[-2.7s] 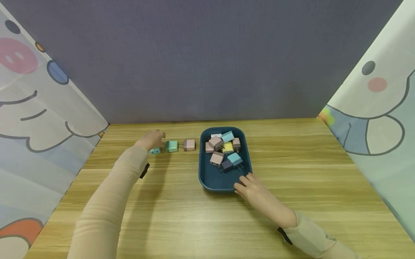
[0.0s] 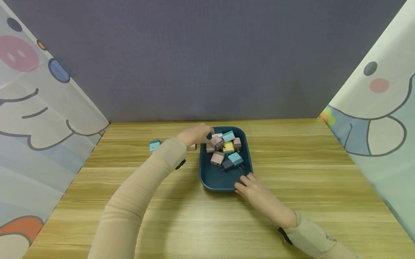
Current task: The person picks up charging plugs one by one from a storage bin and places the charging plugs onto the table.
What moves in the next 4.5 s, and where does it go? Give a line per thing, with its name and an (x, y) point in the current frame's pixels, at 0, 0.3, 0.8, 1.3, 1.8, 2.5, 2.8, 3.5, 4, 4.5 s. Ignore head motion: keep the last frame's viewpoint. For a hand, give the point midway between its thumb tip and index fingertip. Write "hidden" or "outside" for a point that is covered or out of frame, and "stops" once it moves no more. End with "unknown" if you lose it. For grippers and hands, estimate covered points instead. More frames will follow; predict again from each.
left hand: (211, 139) (215, 140) (220, 139) (219, 144) (218, 146) (217, 147) (217, 146) (217, 140) (213, 141) (210, 139)

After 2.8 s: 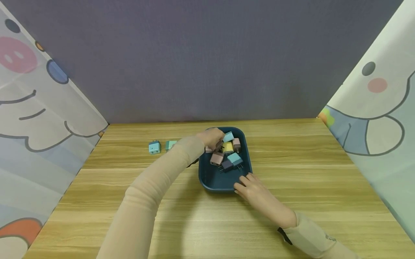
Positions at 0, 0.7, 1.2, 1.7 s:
pink charging plug: (219, 145) (217, 142) (214, 141) (210, 139)
left hand: (217, 146) (216, 141) (212, 141) (209, 139)

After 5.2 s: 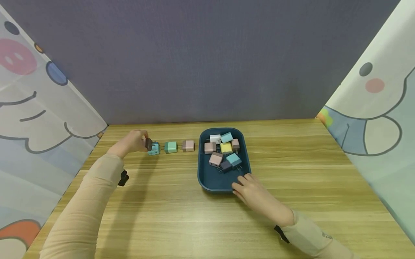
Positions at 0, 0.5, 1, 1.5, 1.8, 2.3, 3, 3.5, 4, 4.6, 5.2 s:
pink charging plug: (148, 144) (142, 145) (138, 148) (137, 150) stops
left hand: (143, 146) (136, 147) (132, 150) (130, 152) (131, 153) (133, 153) (133, 154) (134, 153) (142, 149) (161, 145) (179, 144)

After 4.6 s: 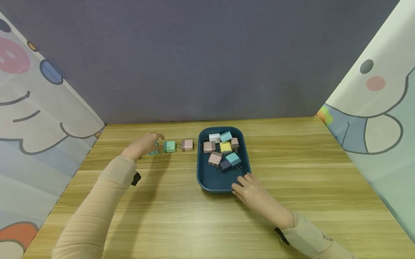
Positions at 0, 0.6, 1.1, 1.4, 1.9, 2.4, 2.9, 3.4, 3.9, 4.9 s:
left hand: (160, 145) (177, 144) (190, 145) (196, 144) (209, 147) (223, 148) (232, 152) (239, 155) (239, 159) (242, 161)

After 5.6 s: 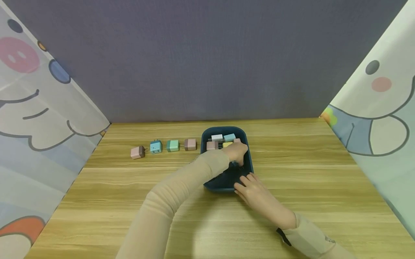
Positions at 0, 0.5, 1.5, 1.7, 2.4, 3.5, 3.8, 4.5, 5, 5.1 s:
teal charging plug: (235, 163) (234, 162) (233, 158) (233, 156) (228, 154) (212, 151) (205, 150) (195, 151) stops
left hand: (245, 161) (243, 163) (240, 157) (240, 156) (233, 155) (214, 155) (206, 153) (195, 153) (193, 156) (193, 156)

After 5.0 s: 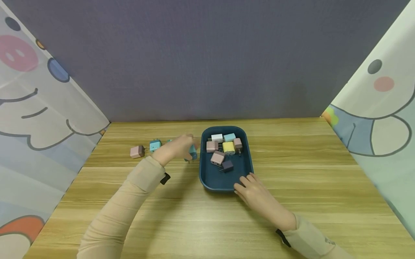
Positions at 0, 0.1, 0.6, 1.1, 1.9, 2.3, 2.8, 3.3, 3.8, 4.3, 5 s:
teal charging plug: (193, 153) (192, 153) (191, 155) (192, 157) (191, 158) (191, 159) stops
left hand: (192, 156) (193, 156) (192, 158) (193, 160) (191, 162) (191, 163) (191, 163) (194, 156) (199, 152) (207, 150) (220, 153)

